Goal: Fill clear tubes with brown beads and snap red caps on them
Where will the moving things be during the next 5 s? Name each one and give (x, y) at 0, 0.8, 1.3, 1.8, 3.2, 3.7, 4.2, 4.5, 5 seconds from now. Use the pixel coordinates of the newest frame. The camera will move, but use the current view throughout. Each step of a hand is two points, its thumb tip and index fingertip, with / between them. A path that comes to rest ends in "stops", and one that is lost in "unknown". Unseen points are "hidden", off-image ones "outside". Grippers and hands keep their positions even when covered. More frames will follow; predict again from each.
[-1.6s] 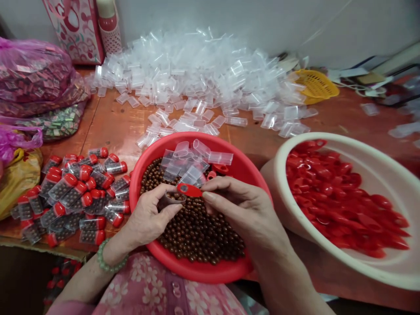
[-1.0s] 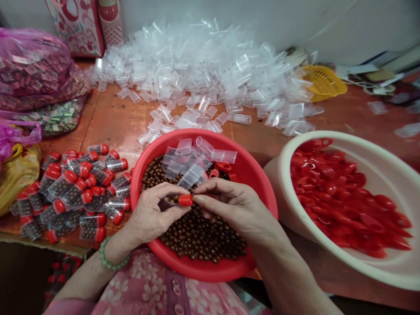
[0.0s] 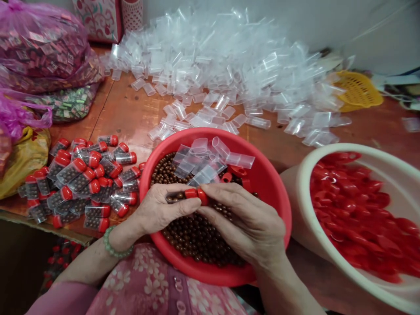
clear plastic tube: (176, 196) (178, 200) (181, 194) (183, 193) (184, 197) (183, 210) (158, 202) (144, 199) (124, 193)
red plastic cap: (196, 195) (226, 186) (213, 190) (212, 186) (181, 186) (178, 195) (162, 190) (152, 188) (138, 183)
clear plastic tube: (203, 176) (203, 176) (203, 176) (203, 176) (203, 176) (203, 176) (203, 176) (203, 176) (194, 182)
left hand: (208, 202)/(205, 205) (206, 216)/(208, 163) (196, 216)/(209, 192) (197, 211)/(208, 186) (200, 210)/(197, 168) (177, 178)/(195, 182) (124, 185)/(127, 172) (127, 184)/(127, 174) (198, 192)/(196, 181)
right hand: (199, 207)/(197, 192) (225, 192)/(226, 175) (213, 196)/(209, 183) (215, 192)/(211, 186) (169, 207)/(176, 180) (167, 210)/(170, 190) (167, 205)/(159, 189) (216, 185)/(219, 185) (198, 183)/(189, 176)

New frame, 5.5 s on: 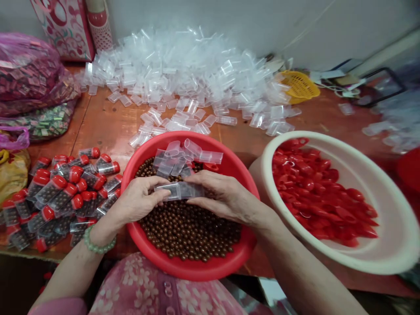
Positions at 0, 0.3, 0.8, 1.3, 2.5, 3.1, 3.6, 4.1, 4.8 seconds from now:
clear plastic tube: (168, 192) (168, 188) (181, 203) hidden (178, 206) (175, 189) (164, 194) (159, 194) (156, 189)
clear plastic tube: (192, 190) (201, 168) (185, 179) stops
red plastic cap: hidden hidden hidden (225, 196) (225, 196) hidden hidden (183, 202) (190, 206)
left hand: (170, 191)/(174, 189) (175, 190)/(173, 183) (181, 205)/(183, 204) (161, 205)/(162, 204) (181, 212)/(186, 195) (180, 195)/(177, 189) (180, 207)/(177, 191) (177, 213)/(175, 189) (179, 203)/(172, 187)
right hand: (190, 200)/(183, 184) (203, 175)/(199, 159) (182, 216)/(173, 183) (197, 205)/(191, 210) (182, 218)/(171, 202) (226, 197)/(220, 196) (217, 205)/(208, 198) (202, 212)/(194, 205) (184, 210)/(186, 194)

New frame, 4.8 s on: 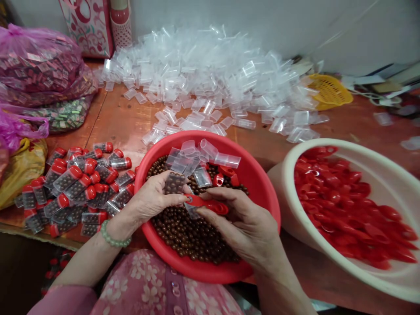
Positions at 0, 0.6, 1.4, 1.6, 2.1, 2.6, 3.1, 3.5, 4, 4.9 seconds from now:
clear plastic tube: (175, 184) (174, 181) (186, 187) (186, 191) (182, 183) (181, 186) (177, 181) (181, 182) (181, 180) (176, 175)
red plastic cap: (206, 205) (187, 198) (218, 180) (215, 176) (209, 174) (194, 181) (196, 171) (208, 169) (203, 170) (203, 167)
left hand: (196, 200)/(188, 184) (192, 191)/(188, 182) (194, 194)/(200, 186) (196, 199)/(202, 190) (192, 193)/(197, 188) (191, 195)/(197, 191) (189, 193)/(191, 187) (192, 191)/(197, 188) (188, 189)/(191, 184) (188, 190)/(189, 178)
right hand: (200, 209)/(202, 192) (192, 205)/(186, 181) (219, 185)/(219, 169) (216, 182)/(216, 165) (210, 180)/(208, 164) (202, 188)/(189, 173) (200, 178)/(189, 164) (212, 171)/(208, 157) (206, 174)/(202, 159) (207, 169)/(199, 156)

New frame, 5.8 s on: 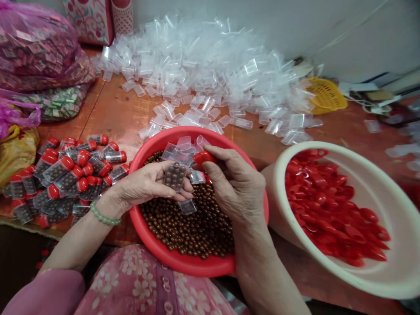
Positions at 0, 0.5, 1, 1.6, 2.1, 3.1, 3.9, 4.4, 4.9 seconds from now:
clear plastic tube: (175, 177) (173, 175) (171, 174) (171, 177) (171, 179) (173, 177) (171, 186) (170, 187) (171, 193)
red plastic cap: (203, 158) (186, 160) (202, 162) (176, 161) (178, 161) (176, 164) (170, 170) (169, 170) (168, 177)
left hand: (185, 198)/(192, 176) (182, 190)/(187, 178) (182, 185)/(185, 178) (179, 198)/(185, 181) (174, 181)/(187, 178) (180, 182)/(185, 176) (186, 180)/(190, 178) (177, 173)/(183, 183) (170, 171)/(177, 176)
right hand: (204, 166)/(202, 148) (190, 161)/(179, 151) (203, 163)/(194, 154) (179, 162)/(174, 155) (180, 161)/(177, 157) (177, 164)/(178, 162) (162, 186)/(167, 164) (161, 188)/(164, 164) (154, 197)/(157, 166)

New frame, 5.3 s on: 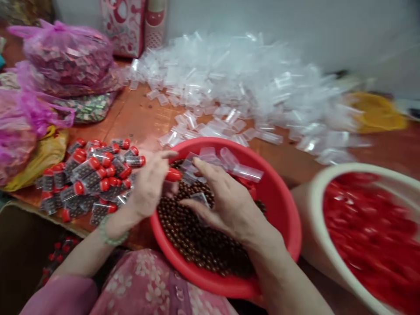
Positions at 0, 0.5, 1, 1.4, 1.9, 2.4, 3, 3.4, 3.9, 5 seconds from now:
clear plastic tube: (161, 176) (141, 159) hidden hidden hidden hidden hidden hidden hidden hidden
red plastic cap: (173, 175) (151, 159) hidden hidden hidden hidden hidden hidden hidden hidden
clear plastic tube: (201, 206) (204, 208) (218, 229) (222, 232) (215, 202) (213, 202) (212, 203) (211, 204) (213, 200) (209, 188)
clear plastic tube: hidden hidden hidden hidden (240, 203) hidden hidden hidden (221, 214) (220, 216)
red plastic cap: hidden (240, 187) (240, 187) (240, 187) (240, 187) (240, 187) (240, 187) (240, 187) (240, 187) (257, 174)
left hand: (167, 161)/(178, 157) (150, 170)/(150, 162) (209, 213)/(219, 209) (211, 232)/(234, 221) (223, 219)/(212, 204) (183, 195)/(182, 195) (196, 208)/(199, 212) (217, 224)/(224, 207) (227, 219)/(229, 202) (223, 196)/(228, 196)
right hand: (187, 196)/(192, 161) (201, 206)/(195, 193) (212, 201)/(205, 197) (220, 207)/(206, 208) (230, 214)/(231, 196) (261, 228)/(248, 233) (228, 224)/(221, 216) (227, 224)/(220, 215) (226, 228)/(219, 213) (253, 177)/(248, 165)

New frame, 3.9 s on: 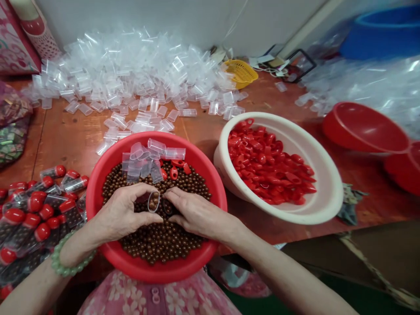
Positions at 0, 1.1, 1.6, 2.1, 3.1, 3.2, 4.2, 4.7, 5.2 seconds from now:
clear plastic tube: (148, 202) (138, 195) (137, 198) (131, 197) (128, 193) (127, 194) (120, 192) (120, 197) (118, 200)
red plastic cap: (174, 173) (162, 168) (134, 189) (148, 181) (140, 187) (136, 184) (128, 176) (118, 185) (120, 186)
red plastic cap: hidden (167, 193) (173, 218) stops
left hand: (161, 216)/(160, 198) (146, 200)/(155, 194) (146, 203)/(150, 197) (142, 203)/(145, 194) (136, 201)/(139, 194) (136, 200)/(139, 193) (123, 211)/(132, 188) (123, 205)/(133, 196) (95, 169)/(132, 194)
right hand: (174, 218)/(166, 206) (158, 173)/(154, 162) (137, 191)/(126, 188) (151, 184)/(142, 178) (142, 189)/(133, 189) (140, 187)/(132, 188) (131, 178)/(124, 171) (123, 185)/(118, 184) (115, 224)/(117, 185)

